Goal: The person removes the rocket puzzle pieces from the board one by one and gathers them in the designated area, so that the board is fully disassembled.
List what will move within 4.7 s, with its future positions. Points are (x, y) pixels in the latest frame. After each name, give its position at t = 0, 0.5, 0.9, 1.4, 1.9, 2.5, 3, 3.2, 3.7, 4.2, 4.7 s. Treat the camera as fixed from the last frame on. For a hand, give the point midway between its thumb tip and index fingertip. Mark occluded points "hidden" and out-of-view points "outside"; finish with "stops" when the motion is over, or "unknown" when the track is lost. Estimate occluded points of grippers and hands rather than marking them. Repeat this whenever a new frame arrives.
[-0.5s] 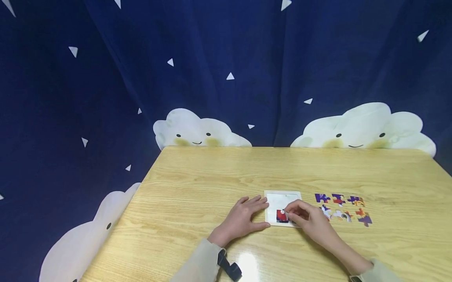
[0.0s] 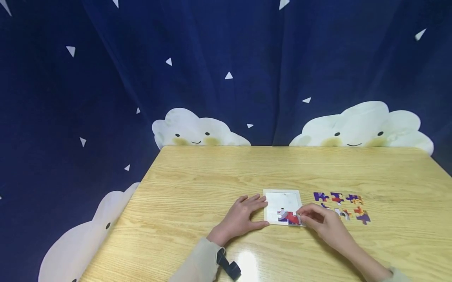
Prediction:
red corner puzzle piece: (294, 219) (309, 223) (321, 226) (327, 227) (327, 228) stops
right hand: (299, 216) (314, 220) (326, 222) (333, 224) (332, 225) (331, 225) (332, 223) (327, 222) (305, 217) (288, 215) (283, 214)

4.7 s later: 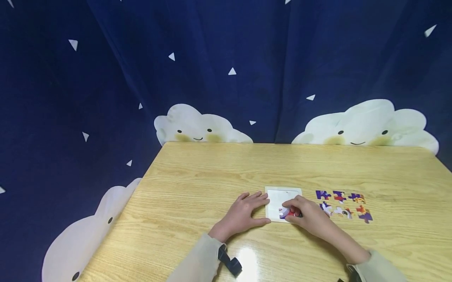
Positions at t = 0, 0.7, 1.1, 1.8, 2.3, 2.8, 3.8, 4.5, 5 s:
white and purple puzzle piece: (284, 212) (284, 212) (285, 213) (286, 212) (293, 213) (309, 216) (343, 226) (352, 228) (351, 228)
right hand: (285, 212) (286, 212) (288, 213) (289, 209) (296, 210) (313, 211) (346, 220) (354, 223) (353, 224)

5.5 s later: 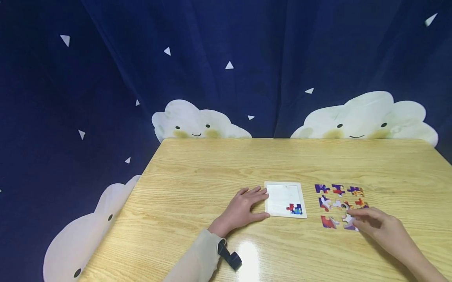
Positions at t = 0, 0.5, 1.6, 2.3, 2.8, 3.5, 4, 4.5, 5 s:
blue and red puzzle piece: (296, 209) (296, 209) (296, 209) (295, 209) (295, 209) (296, 209) (296, 209) (308, 211) (330, 216)
right hand: (351, 217) (350, 215) (303, 210) (294, 208) (295, 208) (295, 209) (297, 208) (309, 208) (332, 210)

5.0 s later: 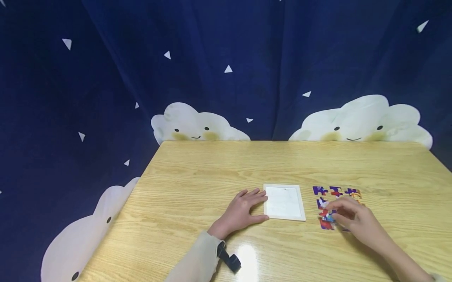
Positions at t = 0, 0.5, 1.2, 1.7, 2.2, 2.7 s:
blue and red puzzle piece: (328, 217) (347, 221) (366, 227) stops
right hand: (330, 212) (347, 216) (367, 222) stops

